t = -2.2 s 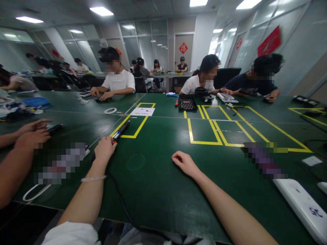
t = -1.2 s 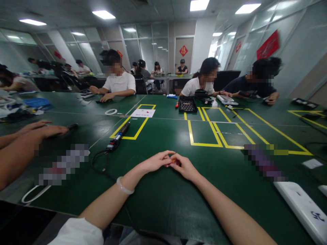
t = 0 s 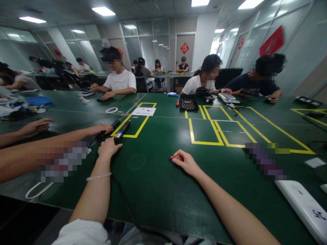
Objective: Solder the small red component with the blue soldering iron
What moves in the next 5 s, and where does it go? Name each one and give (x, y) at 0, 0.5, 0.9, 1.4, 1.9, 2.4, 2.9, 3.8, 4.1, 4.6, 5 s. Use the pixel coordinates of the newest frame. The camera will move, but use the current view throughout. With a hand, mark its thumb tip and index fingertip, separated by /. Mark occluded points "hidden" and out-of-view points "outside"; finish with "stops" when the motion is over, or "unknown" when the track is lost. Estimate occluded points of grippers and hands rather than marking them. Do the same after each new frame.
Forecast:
blue and black corded soldering iron: (121, 133) (128, 134) (159, 140) (178, 147) (177, 148) (170, 144) (132, 135) (124, 134) stops
left hand: (122, 144)/(115, 138) (130, 145)/(125, 138) (157, 153)/(157, 142) (170, 164)/(174, 151) (174, 162)/(174, 149) (164, 156)/(165, 145) (129, 144)/(127, 138) (138, 139)/(137, 137) (171, 155)/(175, 151) (173, 157)/(174, 153) (171, 157)/(172, 156)

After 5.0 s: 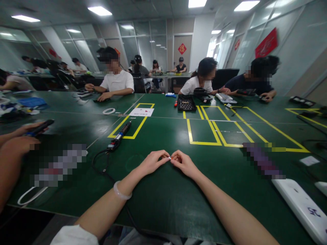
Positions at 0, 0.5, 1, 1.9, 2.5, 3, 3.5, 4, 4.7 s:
blue and black corded soldering iron: (120, 136) (120, 135) (129, 136) (174, 146) (173, 146) (143, 136) (130, 136) (116, 135) (117, 135)
left hand: (169, 158)/(170, 157) (120, 145)/(115, 141) (131, 146)/(127, 140) (169, 164)/(171, 150) (170, 160)/(170, 148) (139, 147)/(138, 138) unknown
right hand: (171, 160)/(172, 159) (171, 161)/(172, 159) (171, 161)/(172, 160) (170, 162)/(172, 159) (174, 157)/(175, 160) (177, 157)/(177, 159) (175, 158)/(175, 160) (174, 158)/(175, 161) (169, 164)/(168, 163)

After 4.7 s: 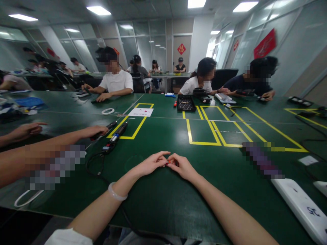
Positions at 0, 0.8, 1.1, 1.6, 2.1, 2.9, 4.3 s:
blue and black corded soldering iron: (116, 136) (116, 136) (116, 137) (121, 137) (156, 140) (172, 147) (118, 135)
left hand: (167, 162)/(171, 155) (149, 145)/(149, 140) (118, 144)/(112, 140) (123, 146)/(118, 140) (155, 155)/(153, 143) (169, 166)/(171, 150) (115, 145)/(110, 140)
right hand: (169, 165)/(168, 163) (170, 163)/(172, 161) (170, 163)/(172, 162) (170, 163)/(172, 161) (171, 163)/(172, 161) (170, 164)/(171, 162) (173, 161)/(172, 163)

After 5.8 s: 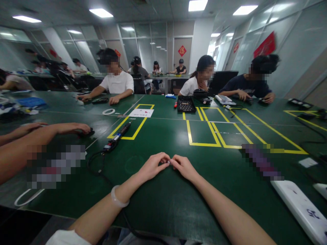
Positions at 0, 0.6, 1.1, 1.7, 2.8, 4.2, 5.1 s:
blue and black corded soldering iron: (119, 135) (119, 135) (122, 136) (153, 140) (177, 149) (122, 135) (119, 136)
left hand: (169, 164)/(171, 162) (130, 143)/(124, 136) (122, 147)/(118, 140) (151, 154)/(150, 143) (170, 166)/(173, 152) (121, 144)/(117, 139) (166, 156)/(170, 152)
right hand: (170, 161)/(172, 165) (170, 164)/(171, 163) (170, 163)/(171, 163) (169, 163)/(171, 163) (170, 164)/(172, 163) (174, 161)/(172, 160) (171, 165)/(170, 159)

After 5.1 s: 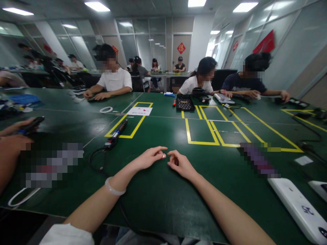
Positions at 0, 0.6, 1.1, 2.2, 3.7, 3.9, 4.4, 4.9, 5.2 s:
blue and black corded soldering iron: (116, 134) (116, 134) (116, 134) (133, 134) (171, 148) (159, 143) (123, 134) (112, 135) (111, 134)
left hand: (164, 155)/(168, 150) (168, 160)/(171, 154) (167, 158)/(168, 157) (133, 147)/(130, 138) (166, 160)/(166, 149) (155, 154)/(154, 145) (121, 144)/(117, 139) (112, 142)/(106, 141) (109, 140)/(105, 141)
right hand: (169, 163)/(167, 157) (171, 156)/(172, 162) (168, 160)/(170, 157) (168, 160)/(169, 159) (171, 159)/(171, 159) stops

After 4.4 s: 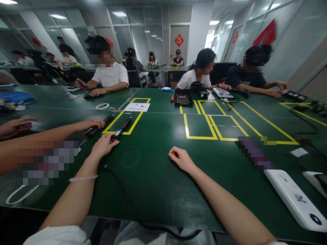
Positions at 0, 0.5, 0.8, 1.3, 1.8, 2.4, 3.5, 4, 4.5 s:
blue and black corded soldering iron: (120, 131) (108, 131) (107, 130) (108, 131) (108, 131) (108, 131) (115, 132) (156, 137) (168, 143)
left hand: (118, 141)/(114, 135) (108, 139)/(102, 138) (105, 136)/(102, 138) (136, 138)/(138, 136) (167, 155)/(170, 148) (166, 155)/(167, 154) (120, 142)/(113, 137) (154, 152)/(153, 141) (163, 160)/(166, 147)

